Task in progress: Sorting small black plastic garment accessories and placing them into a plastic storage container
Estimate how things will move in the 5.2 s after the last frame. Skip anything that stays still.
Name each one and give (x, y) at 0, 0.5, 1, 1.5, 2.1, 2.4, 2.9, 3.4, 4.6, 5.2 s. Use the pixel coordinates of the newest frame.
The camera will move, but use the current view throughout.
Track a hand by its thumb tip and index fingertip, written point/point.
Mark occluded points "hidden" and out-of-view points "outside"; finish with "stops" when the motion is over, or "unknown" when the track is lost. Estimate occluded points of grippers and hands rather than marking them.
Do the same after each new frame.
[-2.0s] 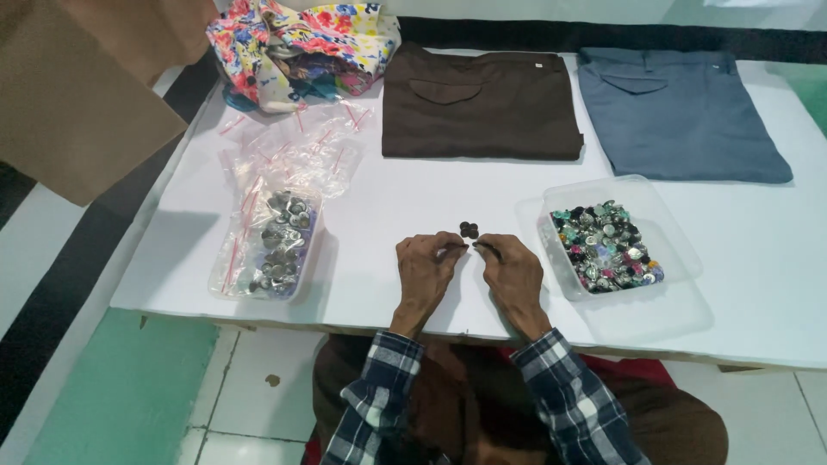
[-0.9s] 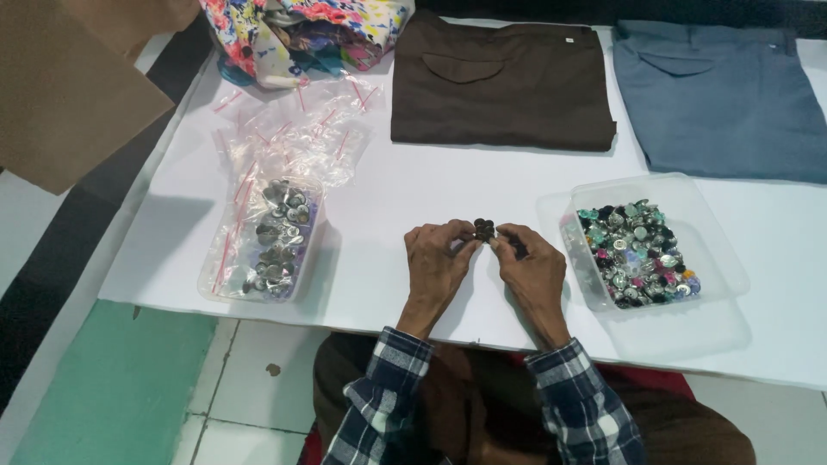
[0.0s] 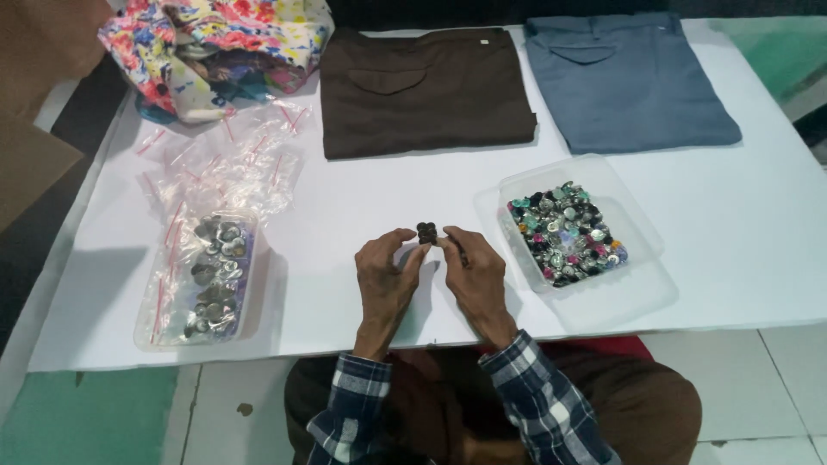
left hand: (426, 247)/(415, 236) (534, 226)/(547, 215) (531, 215)/(550, 205) (533, 210)/(553, 203) (548, 217)/(561, 203) (557, 211)/(564, 201) (551, 213)/(563, 204) (550, 205)/(563, 196) stops
right hand: (445, 237)/(445, 228) (551, 238)/(551, 220) (592, 231)/(579, 227) (578, 226)/(566, 220) (576, 213)/(566, 207) (573, 211)/(565, 202) (595, 217)/(579, 216) (570, 229)/(564, 227) (548, 248)/(565, 237) (566, 240)/(560, 228)

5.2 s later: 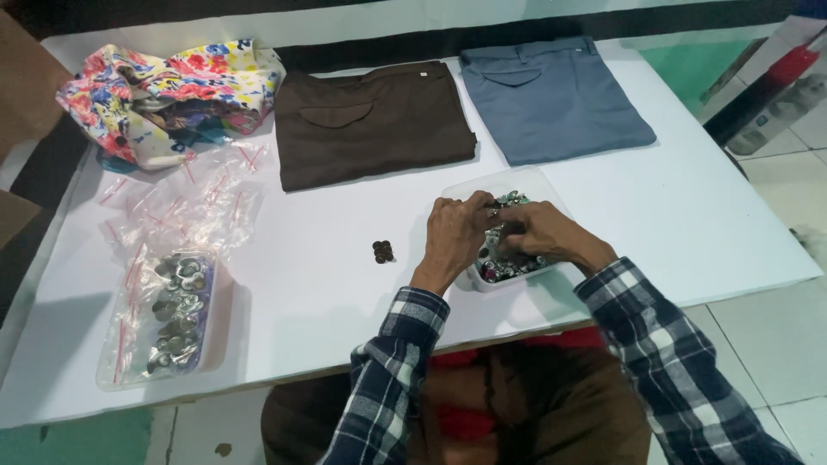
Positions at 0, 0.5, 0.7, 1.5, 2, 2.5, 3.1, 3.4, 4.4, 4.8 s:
small dark round button: hidden hidden hidden (496, 204) (416, 269) (379, 277) stops
small dark round button: hidden (505, 222) (510, 201) (503, 205) (425, 268) (390, 274) stops
left hand: (487, 215)/(491, 205) (486, 206)/(491, 195) (499, 208)/(507, 197) (496, 208)/(500, 195) (413, 280)/(415, 269) (373, 283)/(378, 275) (370, 277)/(362, 260) (370, 275)/(359, 257) (383, 283)/(360, 257) (390, 282)/(372, 258)
right hand: (500, 244)/(496, 234) (509, 227)/(503, 218) (509, 209)/(509, 204) (505, 212)/(503, 198) (426, 271)/(419, 266) (386, 278)/(384, 274) (388, 281)/(389, 260) (387, 275)/(397, 254) (396, 271)/(406, 254) (474, 268)/(469, 263)

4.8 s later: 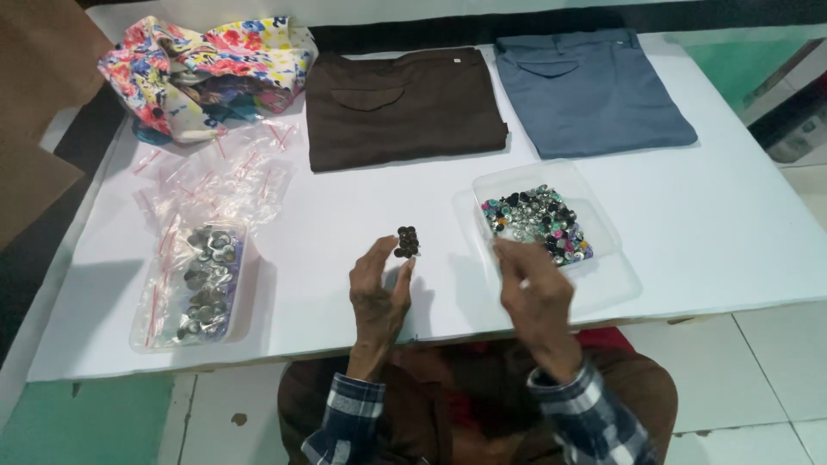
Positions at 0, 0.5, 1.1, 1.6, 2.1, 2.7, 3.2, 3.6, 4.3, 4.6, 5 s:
left hand: (412, 263)/(396, 238) (503, 225)/(513, 220) (505, 215)/(522, 200) (487, 204)/(509, 189) (491, 203)/(506, 185) (506, 214)/(514, 201) (498, 207)/(513, 195) (507, 217)/(518, 204) (503, 217)/(513, 208) (505, 215)/(515, 208) (501, 211)/(513, 199)
right hand: (500, 254)/(495, 248) (534, 239)/(528, 221) (538, 216)/(526, 199) (543, 224)/(535, 212) (527, 221)/(518, 214) (531, 261)/(521, 243) (513, 224)/(514, 222) (532, 214)/(522, 211) (528, 225)/(530, 222) (532, 219)/(528, 213) (530, 216)/(521, 213)

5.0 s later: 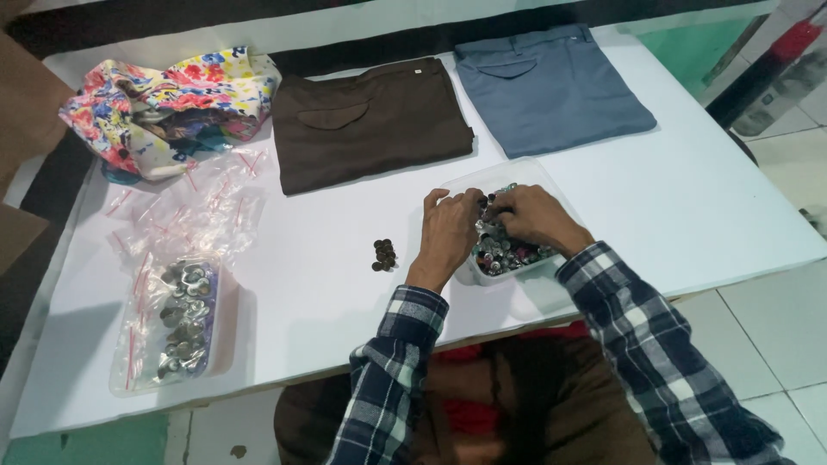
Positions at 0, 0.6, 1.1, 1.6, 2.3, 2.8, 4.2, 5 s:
left hand: (469, 215)/(479, 202) (489, 223)/(491, 216) (480, 216)/(485, 211) (479, 211)/(488, 207) (477, 209)/(485, 201) (479, 210)/(485, 201) (477, 205)/(478, 196) (478, 205)/(478, 197)
right hand: (498, 217)/(489, 214) (498, 218)/(493, 216) (505, 217)/(497, 211) (522, 225)/(514, 221) (504, 216)/(497, 209) (503, 218)/(495, 212) (512, 220)/(495, 212) (490, 214)/(475, 209)

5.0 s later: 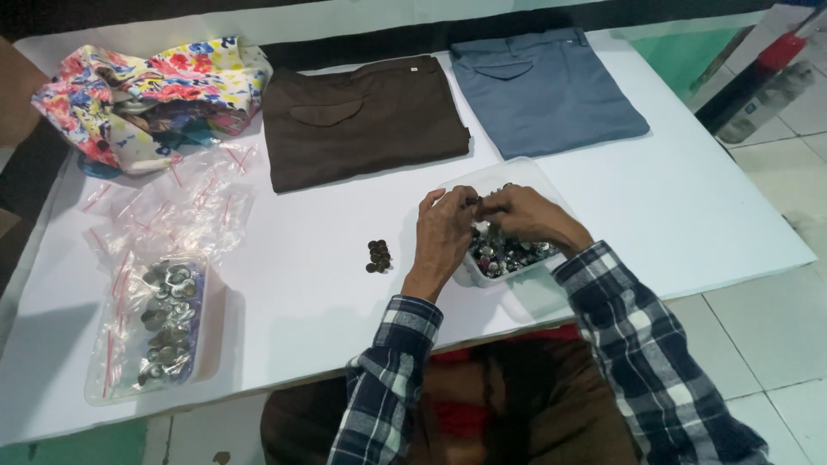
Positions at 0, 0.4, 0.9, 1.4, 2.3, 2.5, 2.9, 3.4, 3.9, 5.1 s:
small dark round button: hidden hidden hidden (479, 203) (373, 279) (373, 279) (373, 276) (372, 274) (371, 273) hidden
small dark round button: hidden hidden hidden (491, 206) (394, 283) (389, 279) (388, 273) (388, 269) (387, 269) hidden
left hand: (476, 209)/(476, 201) (477, 209)/(477, 203) (476, 211)/(477, 203) (476, 209)/(478, 203) (371, 287)/(366, 281) (368, 288)/(368, 282) (373, 288)/(365, 274) (372, 284)/(363, 271) (371, 284)/(356, 265) (283, 265)/(271, 247)
right hand: (487, 219)/(472, 213) (529, 243)/(525, 233) (513, 221)/(506, 217) (496, 206)/(490, 200) (395, 284)/(390, 282) (389, 283)/(385, 278) (385, 280)/(390, 261) (387, 281)/(392, 261) (385, 281)/(390, 262) (286, 245)/(284, 237)

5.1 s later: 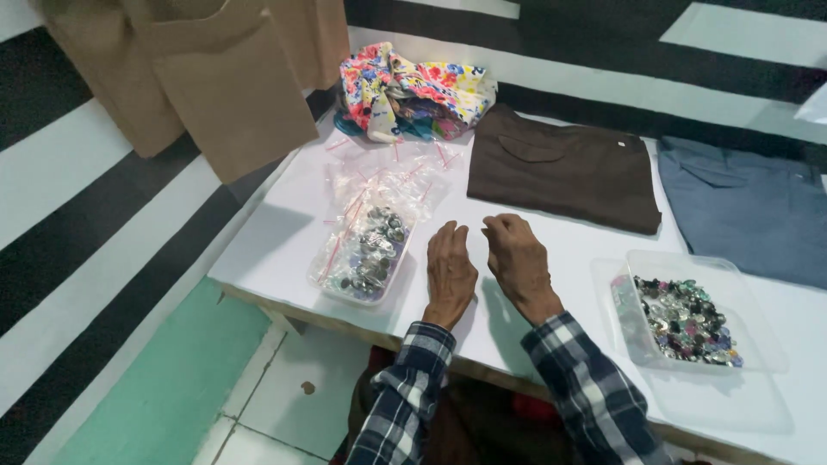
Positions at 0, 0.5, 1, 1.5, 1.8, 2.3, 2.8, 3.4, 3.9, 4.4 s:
small clear zip bag: hidden (423, 183) (433, 190) (484, 206) (541, 240) (559, 233) (566, 237) (552, 250) (558, 251) (545, 253)
left hand: (465, 246)/(467, 227) (458, 262)/(443, 228) (456, 259)/(440, 217) (464, 222)/(440, 200) (525, 241)/(525, 235) (546, 240)/(537, 242) (553, 255)/(550, 243) (548, 252)/(547, 251) (558, 247)/(558, 238) (535, 245)/(536, 229)
right hand: (485, 230)/(486, 224) (442, 197)/(429, 183) (447, 196)/(447, 192) (509, 208)/(499, 199) (561, 232)/(550, 223) (537, 260)/(552, 242) (572, 252)/(579, 242) (558, 264)/(564, 244) (570, 253)/(570, 246) (545, 257)/(568, 238)

